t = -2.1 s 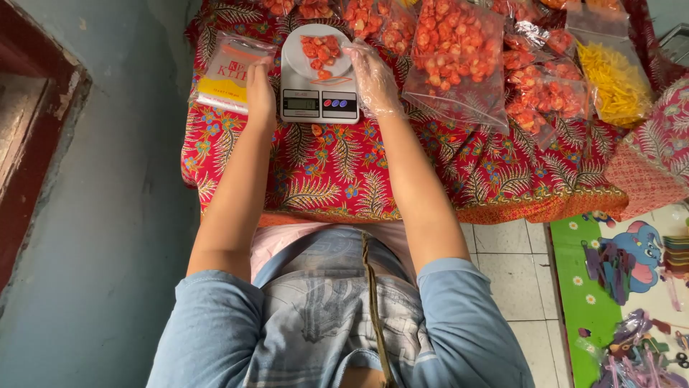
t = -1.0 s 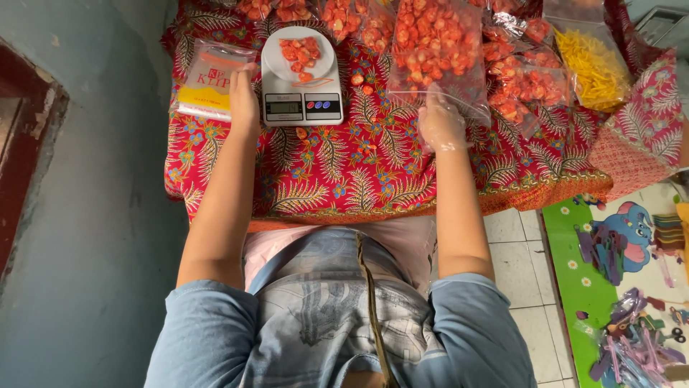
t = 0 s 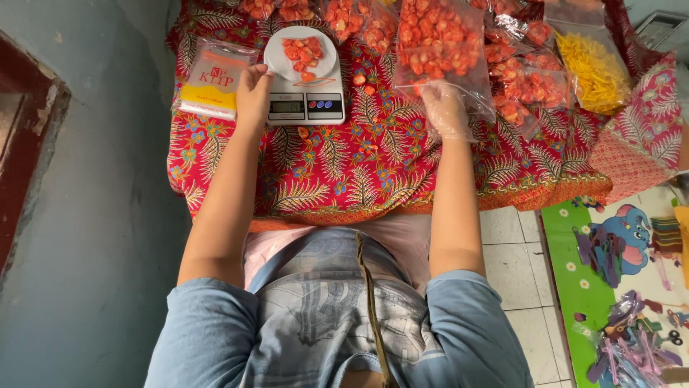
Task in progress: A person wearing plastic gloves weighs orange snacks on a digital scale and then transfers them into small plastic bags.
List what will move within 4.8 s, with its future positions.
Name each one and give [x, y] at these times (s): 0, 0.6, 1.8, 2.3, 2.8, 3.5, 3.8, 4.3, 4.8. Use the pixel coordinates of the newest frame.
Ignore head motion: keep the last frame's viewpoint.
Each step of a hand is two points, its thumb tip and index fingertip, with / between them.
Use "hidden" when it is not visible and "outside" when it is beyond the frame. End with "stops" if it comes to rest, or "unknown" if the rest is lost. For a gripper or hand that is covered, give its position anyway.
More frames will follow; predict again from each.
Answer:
left hand: [268, 75]/[266, 70] [270, 74]/[268, 70] [273, 78]/[253, 60] [275, 80]/[254, 62] [276, 81]/[255, 63] [308, 106]/[267, 62] [309, 107]/[269, 60] [307, 106]/[268, 63] [253, 63]/[241, 44]
right hand: [421, 89]/[419, 89] [424, 88]/[437, 97] [409, 131]/[360, 151] [342, 231]/[385, 229] [359, 291]/[394, 265] [513, 288]/[627, 238] [476, 187]/[606, 134] [330, 93]/[419, 43] [344, 88]/[418, 38]

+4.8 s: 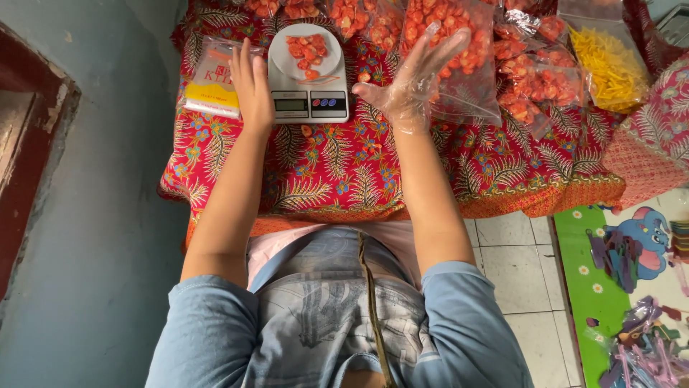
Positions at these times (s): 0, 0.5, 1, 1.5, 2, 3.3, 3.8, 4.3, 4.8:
left hand: [258, 61]/[248, 42] [307, 82]/[314, 101] [318, 90]/[313, 100] [317, 90]/[317, 100] [282, 70]/[308, 85] [246, 67]/[263, 66] [284, 94]/[288, 92] [285, 94]/[284, 86] [282, 94]/[283, 85]
right hand: [350, 87]/[425, 37] [360, 81]/[430, 27] [354, 78]/[407, 25] [346, 78]/[394, 22] [354, 68]/[364, 35] [345, 81]/[359, 67] [341, 89]/[347, 78] [344, 85]/[341, 75] [344, 85]/[342, 74]

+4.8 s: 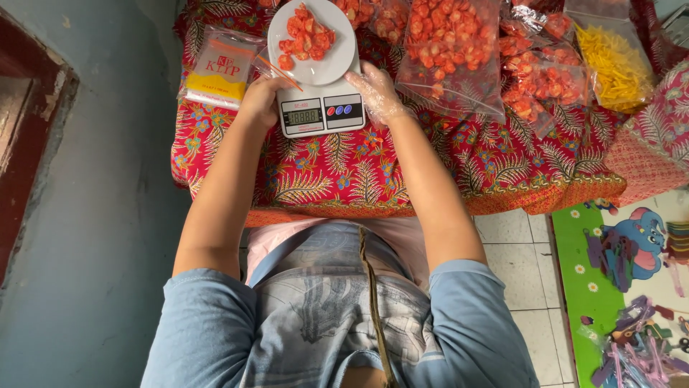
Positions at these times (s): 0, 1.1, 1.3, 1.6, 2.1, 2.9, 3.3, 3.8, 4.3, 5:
left hand: [285, 85]/[286, 76] [286, 82]/[286, 78] [284, 81]/[286, 78] [281, 81]/[283, 78] [281, 80]/[284, 79] [282, 81]/[285, 80] [281, 79]/[287, 79] [279, 74]/[286, 75] [274, 70]/[283, 74] [275, 76]/[282, 65]
right hand: [348, 78]/[347, 67] [347, 75]/[347, 66] [348, 69]/[351, 60] [362, 56]/[353, 55] [359, 58]/[350, 60] [359, 59]/[351, 62] [360, 61]/[350, 63] [359, 61]/[349, 63] [360, 61]/[350, 62] [348, 75]/[351, 62]

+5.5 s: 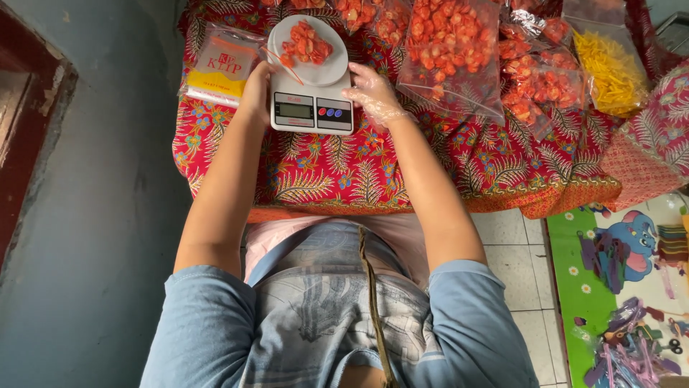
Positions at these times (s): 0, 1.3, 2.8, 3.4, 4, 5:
small zip bag of orange snacks: [303, 46] [303, 46] [319, 96] [381, 55] stops
left hand: [272, 68]/[288, 70] [270, 57]/[284, 76] [286, 77]/[294, 82] [302, 75]/[303, 64] [330, 104]/[320, 98] [318, 97]/[325, 97]
right hand: [346, 94]/[351, 65] [347, 85]/[358, 48] [320, 104]/[321, 82] [401, 51]/[388, 49] [415, 47]/[390, 40] [390, 54]/[386, 50]

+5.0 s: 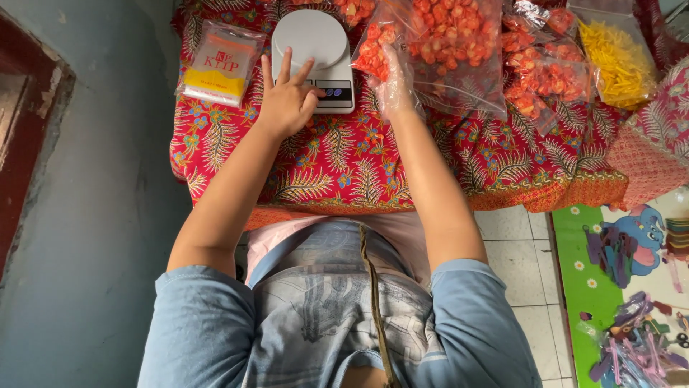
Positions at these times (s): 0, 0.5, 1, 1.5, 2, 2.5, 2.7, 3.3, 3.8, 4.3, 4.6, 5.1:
small zip bag of orange snacks: [378, 45] [378, 41] [377, 44] [375, 44] [366, 45] [332, 60] [330, 60] [304, 41] [302, 40] [302, 41] [302, 42] [315, 45]
left hand: [314, 91]/[322, 91] [307, 83]/[322, 91] [306, 85]/[322, 91] [304, 86]/[321, 90] [257, 57]/[272, 54] [315, 85]/[316, 74] [310, 81]/[309, 73] [262, 55]/[257, 40] [258, 55]/[256, 44] [260, 54]/[267, 50] [278, 57]/[266, 34] [305, 36]/[305, 26]
right hand: [387, 45]/[384, 41] [386, 43]/[383, 36] [384, 44]/[381, 39] [382, 45]/[378, 39] [368, 52]/[374, 38] [336, 67]/[335, 52] [345, 46]/[344, 42] [357, 64]/[330, 45] [358, 67]/[340, 44] [353, 68]/[338, 50] [349, 69]/[336, 50] [335, 75]/[337, 51]

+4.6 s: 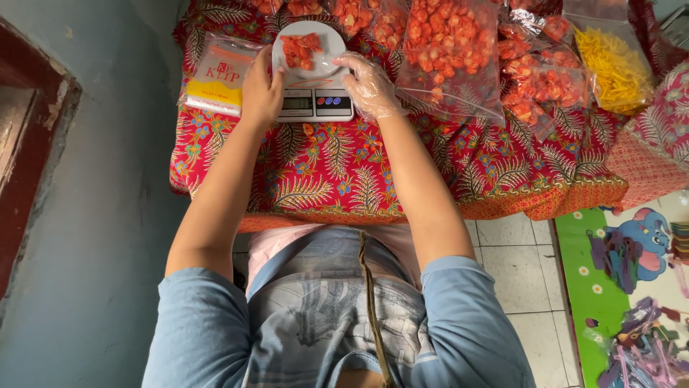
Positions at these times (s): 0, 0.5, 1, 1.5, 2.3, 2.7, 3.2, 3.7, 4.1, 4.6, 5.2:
small zip bag of orange snacks: [304, 54] [316, 56] [316, 59] [319, 58] [329, 72] [326, 50] [322, 45] [321, 42] [313, 51] [313, 54] [321, 52]
left hand: [281, 68]/[269, 46] [307, 47]/[306, 38] [299, 30]/[303, 26] [302, 60]/[309, 36] [304, 84]/[315, 51] [315, 70]/[312, 61] [312, 68]/[310, 61] [302, 61]/[303, 51] [286, 48]/[289, 32] [268, 47]/[270, 22] [286, 59]/[275, 18]
right hand: [349, 78]/[337, 61] [336, 85]/[338, 62] [347, 71]/[346, 53] [351, 74]/[346, 50] [342, 64]/[344, 61] [351, 52]/[349, 41] [334, 72]/[334, 61] [344, 69]/[341, 55] [354, 67]/[349, 48] [364, 65]/[356, 44] [353, 52]/[352, 46]

